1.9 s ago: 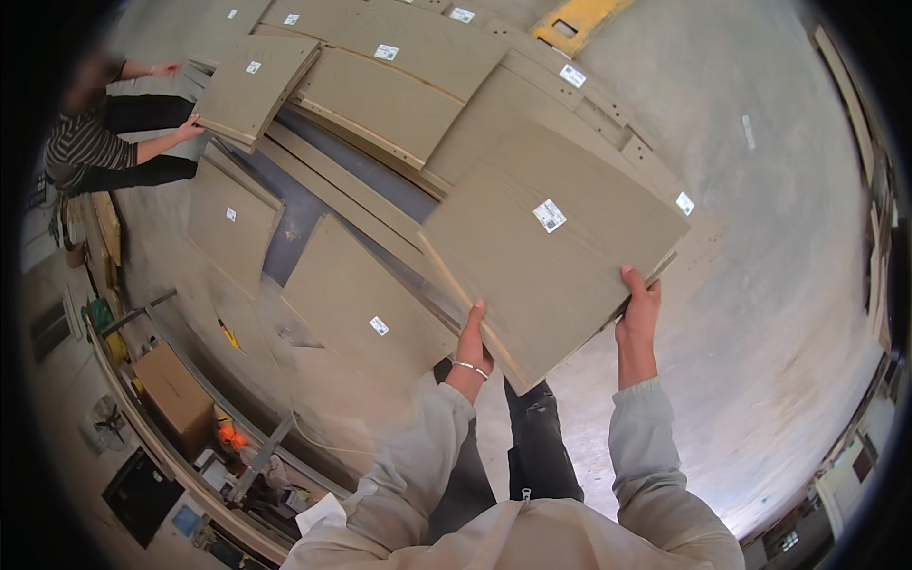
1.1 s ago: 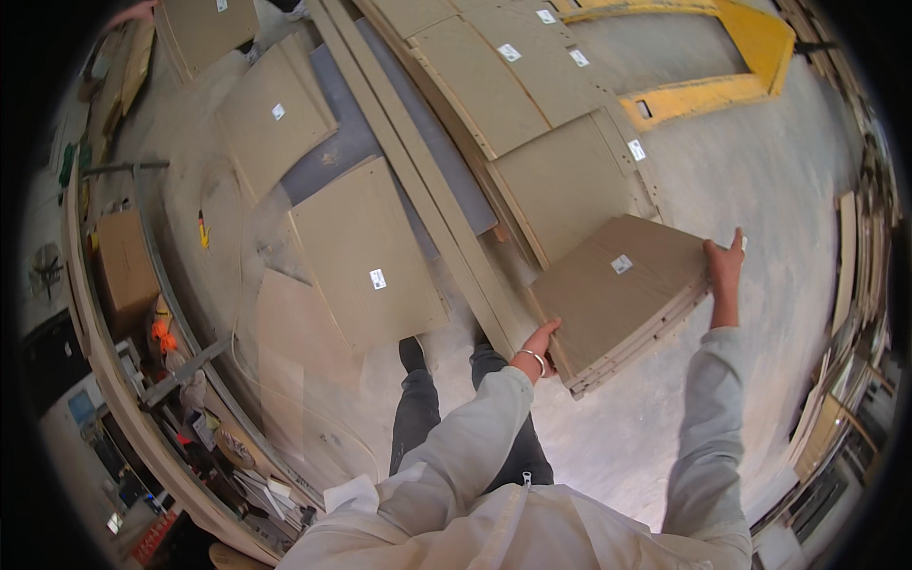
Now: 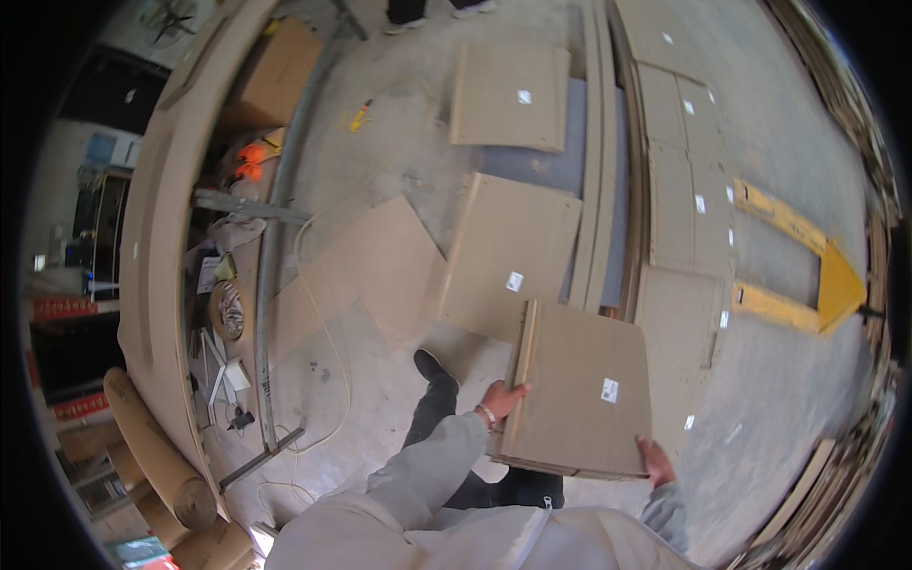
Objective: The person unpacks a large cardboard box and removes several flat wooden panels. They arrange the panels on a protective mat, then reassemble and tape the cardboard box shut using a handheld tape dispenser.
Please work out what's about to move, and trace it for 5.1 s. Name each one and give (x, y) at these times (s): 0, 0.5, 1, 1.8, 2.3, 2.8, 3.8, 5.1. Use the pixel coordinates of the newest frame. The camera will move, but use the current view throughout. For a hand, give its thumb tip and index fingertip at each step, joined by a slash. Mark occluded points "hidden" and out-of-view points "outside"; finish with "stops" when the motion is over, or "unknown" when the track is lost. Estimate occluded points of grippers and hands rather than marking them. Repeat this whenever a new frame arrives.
plain tan wooden panel with label: (577, 390) (277, 306) (184, 295) (174, 276) (145, 304) (151, 294) (158, 297) (149, 299)
grooved tan wooden panel with label: hidden hidden hidden (79, 342) (79, 342) (79, 342) (169, 294) (129, 199)
left hand: (528, 388)/(508, 389) (261, 355)/(256, 343) (181, 340)/(188, 346) (161, 298)/(168, 303) (139, 309)/(147, 312) (134, 303)/(136, 304) (145, 338)/(148, 336) (152, 356)/(162, 364)
right hand: (640, 438)/(642, 440) (403, 354)/(425, 326) (220, 257)/(234, 247) (214, 264)/(234, 252) (164, 302)/(178, 295) (154, 335)/(159, 337) (230, 259)/(250, 253) (167, 177)/(179, 179)

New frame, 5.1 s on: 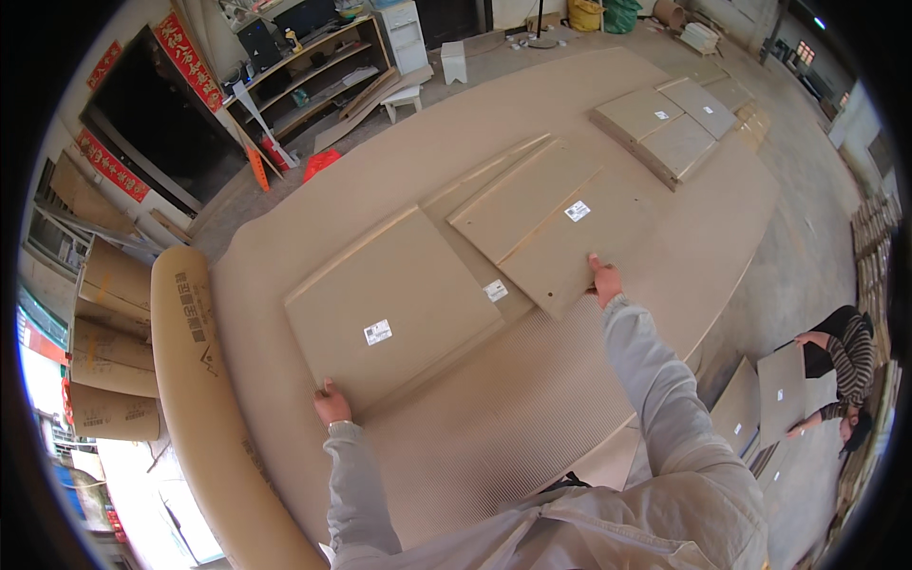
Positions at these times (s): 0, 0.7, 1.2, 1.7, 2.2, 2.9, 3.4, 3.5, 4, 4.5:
grooved tan wooden panel with label: (556, 221) (544, 215) (534, 203) stops
grooved tan wooden panel with label: hidden hidden (732, 528) (732, 528) (732, 528) (732, 528) (726, 527) (726, 530) outside outside
left hand: (327, 377)/(329, 392) (322, 379)/(324, 395) (495, 292)/(494, 263) (610, 340)/(609, 320) (633, 500)/(634, 493) (597, 563)/(596, 555) outside outside outside outside
right hand: (591, 254)/(589, 266) (566, 258)/(585, 262) (621, 438)/(637, 412) outside outside outside/(637, 569) (702, 542)/(692, 545) (702, 544)/(694, 545) outside outside

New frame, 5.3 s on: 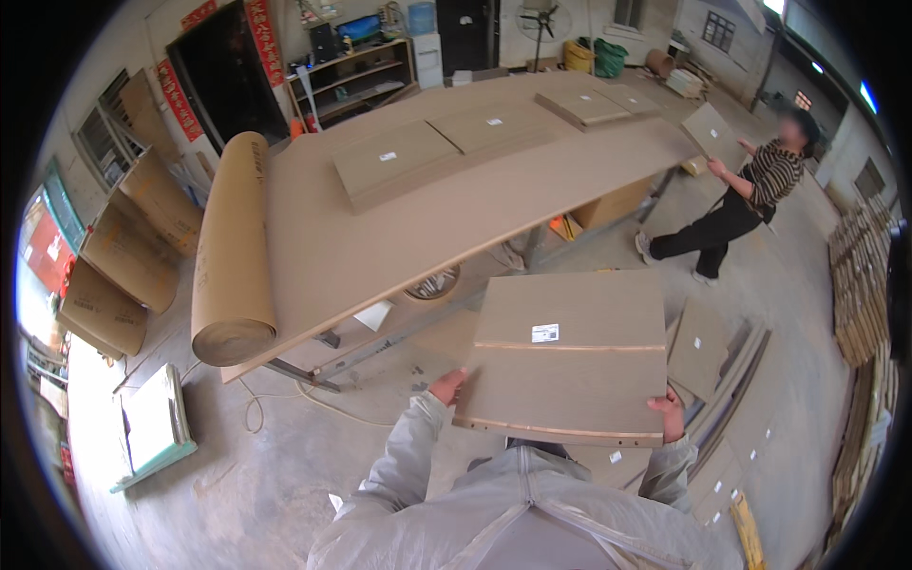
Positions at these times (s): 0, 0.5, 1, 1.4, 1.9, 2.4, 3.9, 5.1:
plain tan wooden panel with label: (395, 157) (395, 157) (395, 157) (395, 157) (395, 157) (395, 157) (389, 190) (401, 157)
grooved tan wooden panel with label: (567, 353) (534, 230) (514, 154) (488, 126) (485, 123) (484, 126) (481, 138) (488, 124)
left hand: (464, 376)/(466, 378) (456, 284)/(456, 295) (459, 189)/(456, 196) (453, 160)/(454, 165) (459, 152)/(451, 155) (477, 174)/(471, 154) (339, 201)/(328, 212) (479, 163)/(471, 148)
right hand: (653, 405)/(651, 387) (643, 272)/(622, 258) (574, 193)/(575, 191) (549, 144)/(549, 143) (550, 141)/(550, 142) (544, 152)/(561, 151) (535, 133)/(541, 135) (580, 318)/(591, 303)

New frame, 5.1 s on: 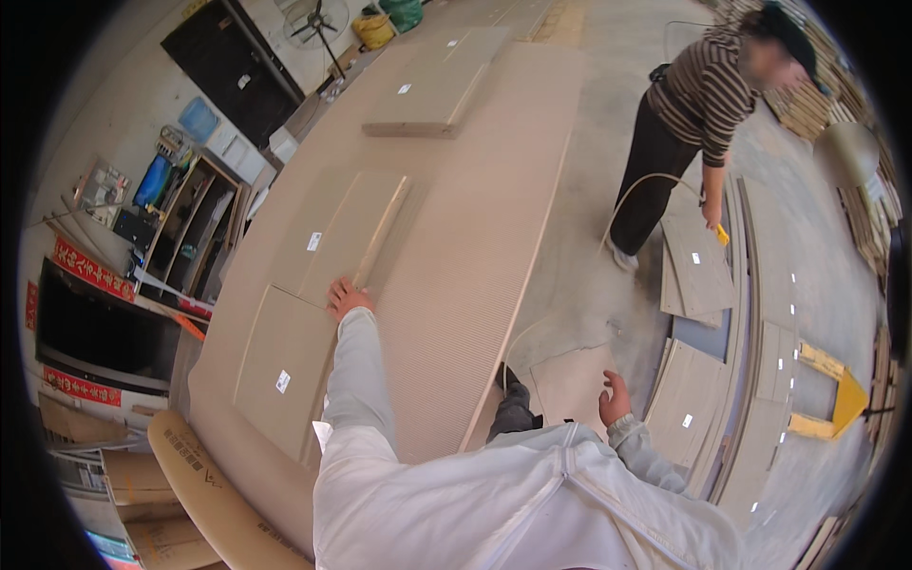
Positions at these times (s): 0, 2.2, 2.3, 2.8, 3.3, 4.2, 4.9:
left hand: (367, 292)/(344, 278) (442, 459)/(423, 438) (444, 460)/(429, 438) (446, 454)/(432, 434) (446, 457)/(433, 434) (438, 469)/(424, 444) (438, 468)/(416, 451)
right hand: (603, 396)/(605, 373) (582, 510)/(583, 511) (582, 508)/(579, 508) outside (570, 539)/(572, 535) (590, 516)/(597, 513) (655, 411)/(651, 409)

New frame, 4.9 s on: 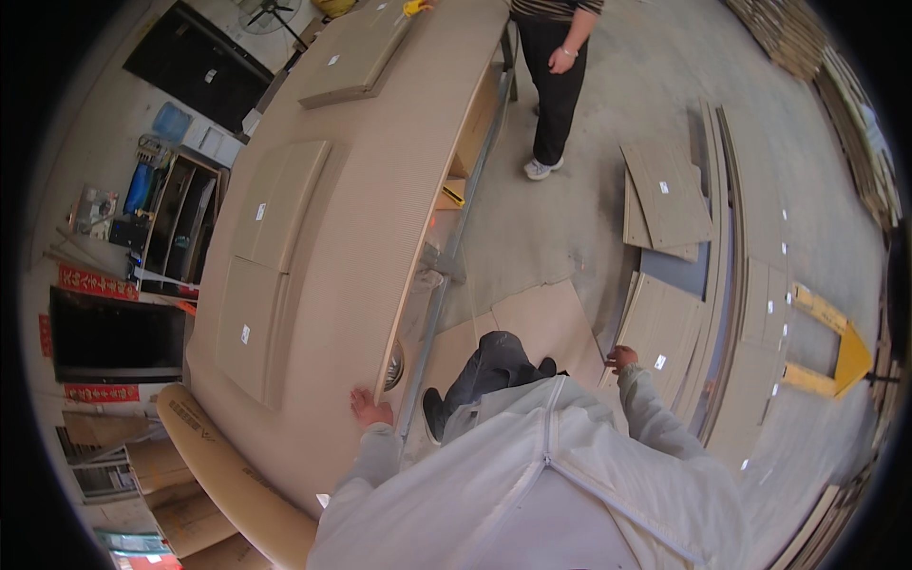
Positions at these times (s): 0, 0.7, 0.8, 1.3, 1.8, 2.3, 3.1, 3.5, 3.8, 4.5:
yellow utility knife: hidden hidden hidden hidden hidden hidden (523, 263) (576, 215) (525, 191) (471, 182)
left hand: (383, 403)/(364, 389) (384, 382)/(366, 385) (386, 382)/(367, 386) (387, 375)/(363, 385) (395, 252)/(379, 237) (376, 228)/(361, 218) (386, 231)/(368, 221) stops
right hand: (614, 349)/(611, 347) (604, 366)/(608, 365) (601, 347)/(602, 348) (587, 305)/(589, 300) (547, 274)/(547, 272) (473, 235)/(473, 231) (502, 251)/(509, 252) (568, 211)/(572, 215) (525, 200)/(529, 200) (481, 194)/(479, 187)

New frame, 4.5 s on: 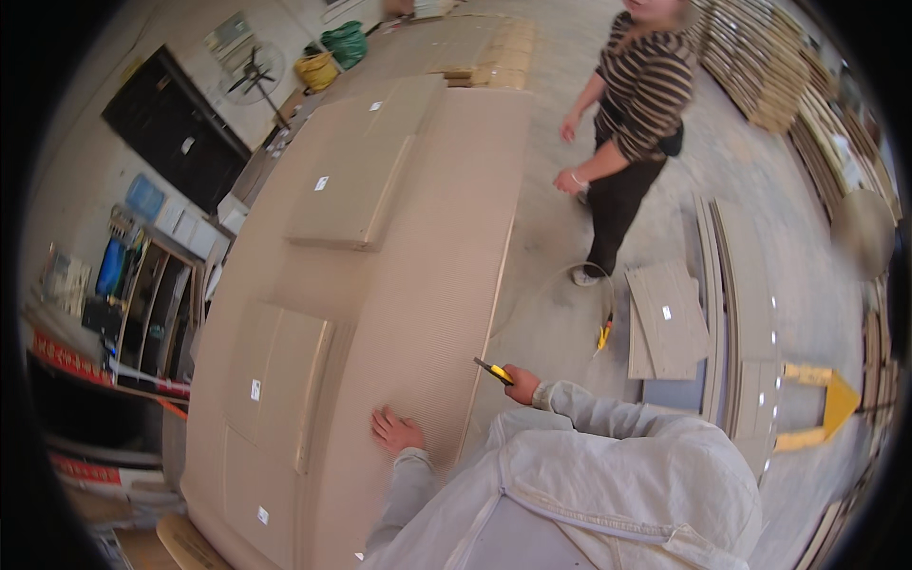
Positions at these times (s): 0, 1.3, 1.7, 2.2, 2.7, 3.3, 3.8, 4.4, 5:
yellow utility knife: (496, 372) (439, 283) (427, 286) (430, 283) (374, 326) (382, 325) (382, 335) (383, 344) (385, 348)
left hand: (405, 420)/(384, 406) (328, 331)/(319, 330) (331, 329)/(321, 330) (331, 329)/(321, 332) (321, 324)/(320, 326) (318, 319)/(321, 317) (315, 325)/(316, 327) (314, 330)/(313, 333) (316, 333)/(314, 334)
right hand: (508, 387)/(504, 377) (451, 282)/(446, 273) (436, 285)/(431, 273) (437, 284)/(435, 276) (362, 329)/(364, 332) (374, 333)/(371, 333) (372, 343)/(367, 335) (372, 349)/(365, 341) (373, 357)/(371, 351)

